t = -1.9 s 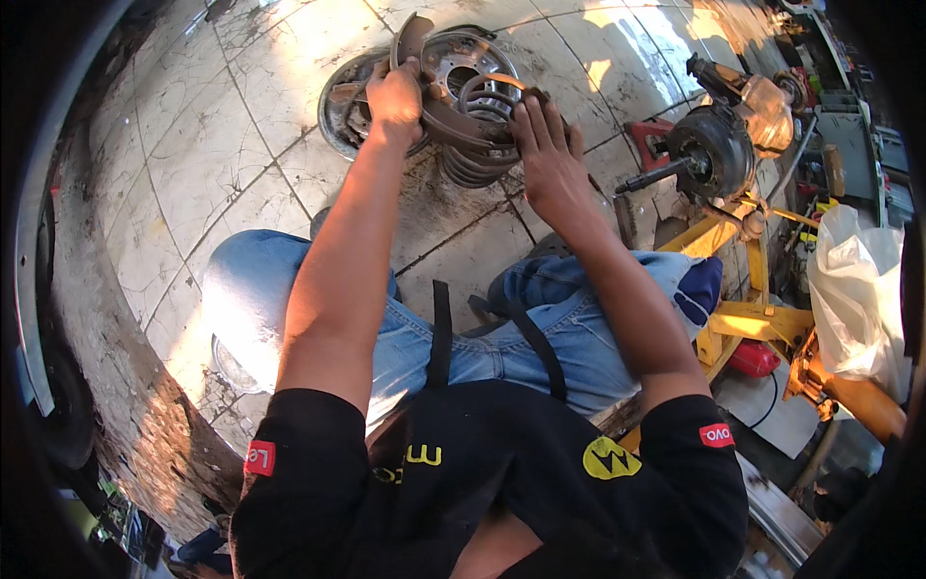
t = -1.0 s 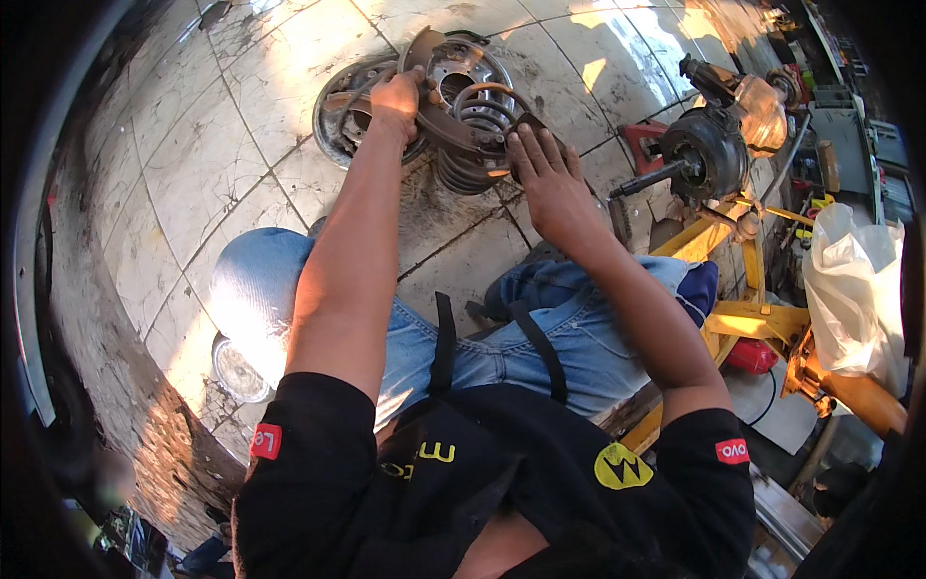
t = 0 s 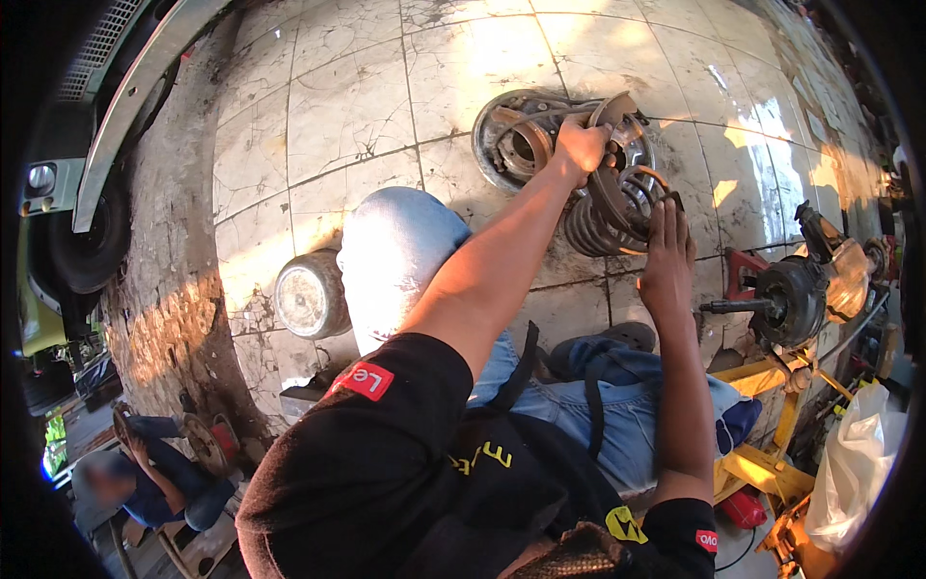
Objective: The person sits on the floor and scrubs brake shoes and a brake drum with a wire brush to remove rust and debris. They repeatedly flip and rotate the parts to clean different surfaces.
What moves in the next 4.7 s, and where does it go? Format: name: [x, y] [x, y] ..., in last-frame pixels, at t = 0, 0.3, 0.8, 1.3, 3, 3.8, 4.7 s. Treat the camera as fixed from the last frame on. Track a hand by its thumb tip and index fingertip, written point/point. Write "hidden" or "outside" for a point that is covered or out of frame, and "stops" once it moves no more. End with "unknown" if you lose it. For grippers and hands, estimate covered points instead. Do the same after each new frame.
curved rusty brake shoe: [605, 184] [601, 176] [590, 177] [596, 176] [583, 175] stops
left hand: [611, 125]/[611, 126] [613, 122]/[597, 122] [601, 122]/[602, 120] [603, 121]/[604, 119] [591, 115]/[591, 122] [583, 119]/[585, 123] [579, 118]/[583, 128]
right hand: [657, 262]/[662, 203] [651, 260]/[661, 208] [641, 257]/[657, 215] [644, 248]/[664, 205] [641, 248]/[662, 208] [643, 243]/[652, 200] [653, 253]/[659, 211]

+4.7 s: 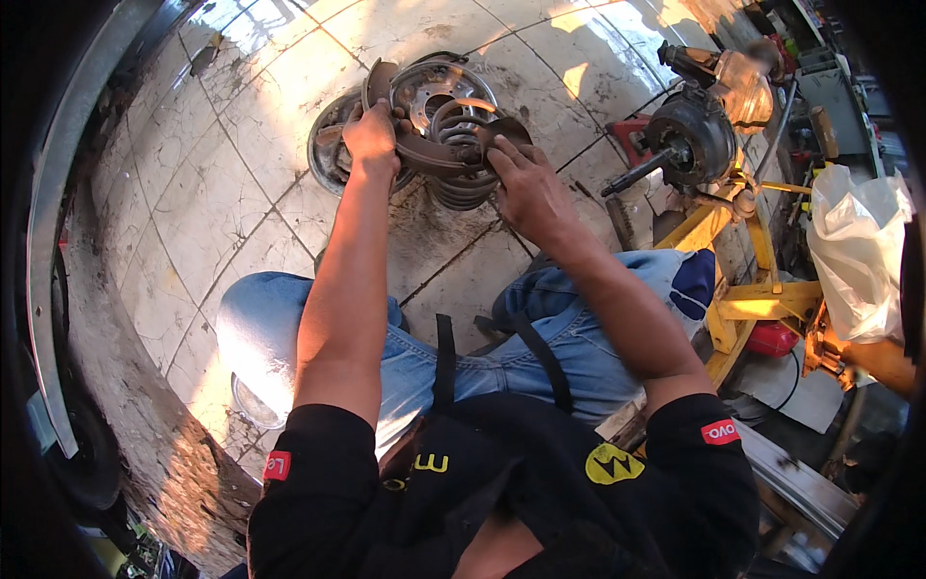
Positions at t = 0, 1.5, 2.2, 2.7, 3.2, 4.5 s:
folded brown sandpaper: [505, 136] [521, 129] [518, 137] [520, 132] [519, 134] [523, 124]
right hand: [514, 177]/[495, 137] [516, 161]/[509, 119] [510, 167]/[505, 125] [512, 164]/[507, 123] [508, 165]/[504, 125] [508, 160]/[500, 121]

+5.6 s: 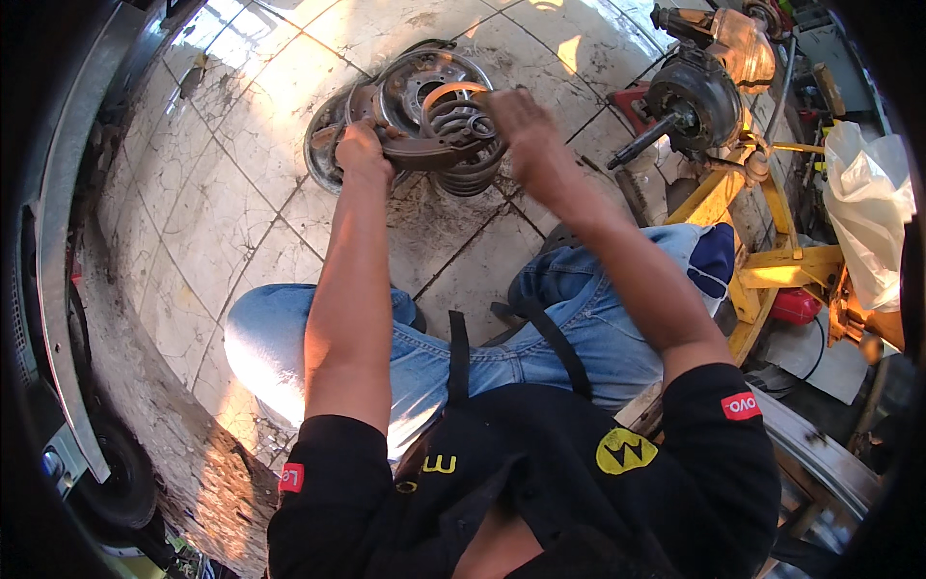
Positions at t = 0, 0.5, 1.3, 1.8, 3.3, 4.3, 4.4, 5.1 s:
folded brown sandpaper: [502, 104] [515, 108] [523, 107] [485, 116] [524, 105] [484, 116] [520, 107] [469, 127]
right hand: [510, 142]/[493, 99] [530, 138]/[500, 94] [531, 138]/[507, 98] [513, 143]/[482, 108] [523, 135]/[496, 95] [518, 138]/[481, 101] [524, 131]/[492, 92] [509, 147]/[472, 111]

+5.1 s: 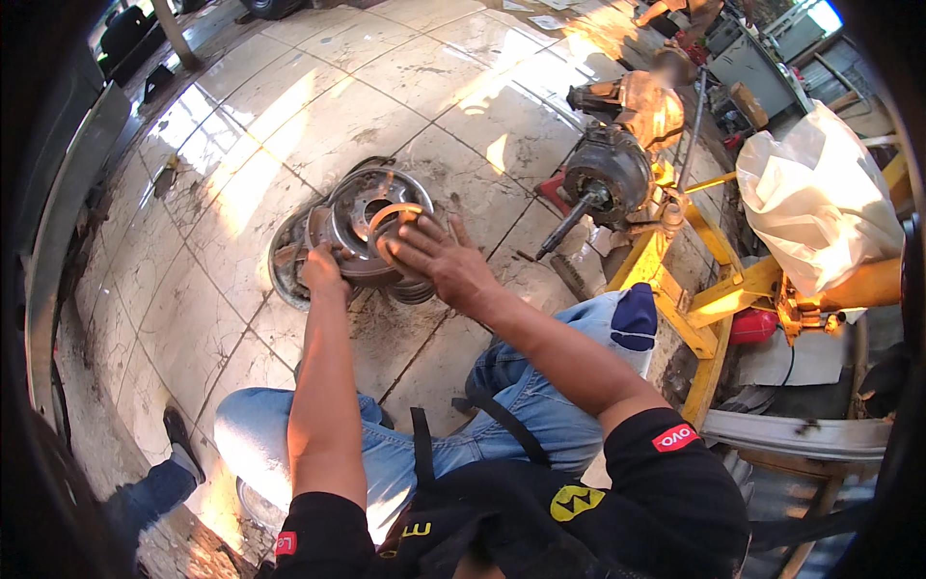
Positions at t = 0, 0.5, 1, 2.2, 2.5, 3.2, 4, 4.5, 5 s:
curved rusty brake shoe: [359, 269] [353, 268] [367, 266] [333, 220] [379, 479] [333, 497] [328, 248] [305, 243] [313, 240]
folded brown sandpaper: [404, 246] [407, 235] [437, 224] [552, 136] [546, 137] [535, 139] [392, 230] [397, 199] [403, 190]
left hand: [323, 241]/[333, 241] [322, 247]/[331, 249] [327, 242]/[335, 243] [321, 235]/[301, 181] [292, 488]/[340, 440] [299, 519]/[274, 481] [302, 194]/[281, 174] [265, 192]/[260, 187] [275, 194]/[270, 187]
right hand: [440, 258]/[404, 232] [438, 256]/[407, 228] [450, 250]/[419, 215] [540, 181]/[547, 128] [536, 167]/[557, 128] [531, 189]/[548, 126] [421, 242]/[398, 212] [418, 234]/[392, 192] [414, 238]/[395, 200]

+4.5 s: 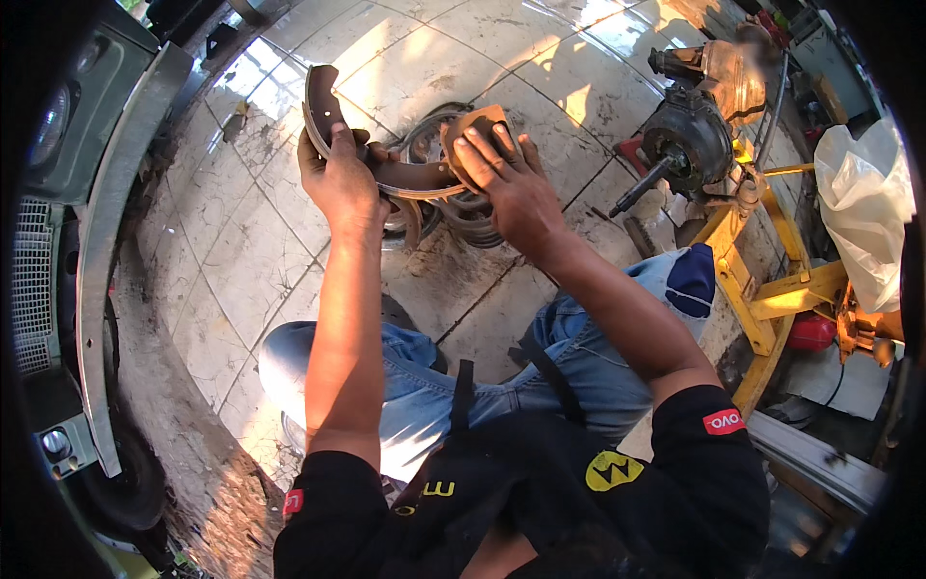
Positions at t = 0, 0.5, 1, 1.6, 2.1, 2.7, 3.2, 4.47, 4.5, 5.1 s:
curved rusty brake shoe: [379, 174] [388, 173] [401, 165] [383, 174] [378, 172] [387, 164] [378, 175] [371, 176] stops
folded brown sandpaper: [476, 139] [482, 130] [498, 126] [459, 141] [441, 148] [447, 157] [435, 169] [474, 118] [478, 121] [448, 137]
left hand: [340, 124]/[335, 119] [351, 127]/[346, 120] [360, 120]/[349, 111] [347, 129]/[335, 117] [349, 129]/[330, 118] [365, 127]/[342, 111] [350, 130]/[338, 122] [333, 150]/[337, 151] [333, 148]/[339, 149] [333, 147]/[330, 148]
right hand: [495, 175]/[471, 132] [491, 179]/[474, 140] [498, 181]/[462, 149] [477, 178]/[454, 146] [463, 178]/[443, 140] [457, 192]/[441, 154] [458, 192]/[435, 152] [479, 163]/[447, 127] [483, 160]/[454, 123] [471, 174]/[441, 136]

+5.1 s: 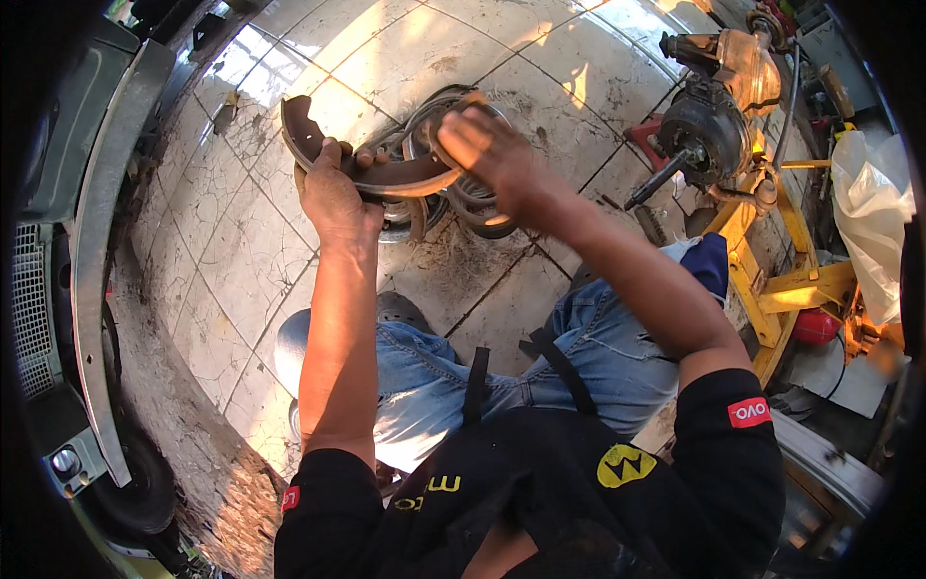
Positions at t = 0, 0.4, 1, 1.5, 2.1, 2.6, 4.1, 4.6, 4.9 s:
curved rusty brake shoe: [370, 177] [371, 177] [371, 179] [370, 177] [362, 179] [379, 174] [490, 161] [395, 187] [400, 187]
folded brown sandpaper: [459, 127] [449, 137] [482, 117] [484, 115] [451, 141] [468, 130] [513, 99] [466, 156] [456, 165]
left hand: [332, 143]/[328, 143] [332, 141]/[330, 139] [328, 136]/[328, 134] [321, 136]/[325, 132] [323, 139]/[322, 138] [336, 134]/[334, 133] [413, 136]/[447, 142] [352, 148]/[352, 157] [365, 144]/[362, 152]
right hand: [483, 167]/[451, 127] [493, 170]/[444, 135] [490, 167]/[458, 121] [487, 168]/[446, 130] [485, 174]/[446, 132] [499, 162]/[462, 131] [563, 85]/[512, 87] [480, 194]/[459, 158] [477, 198]/[451, 158]

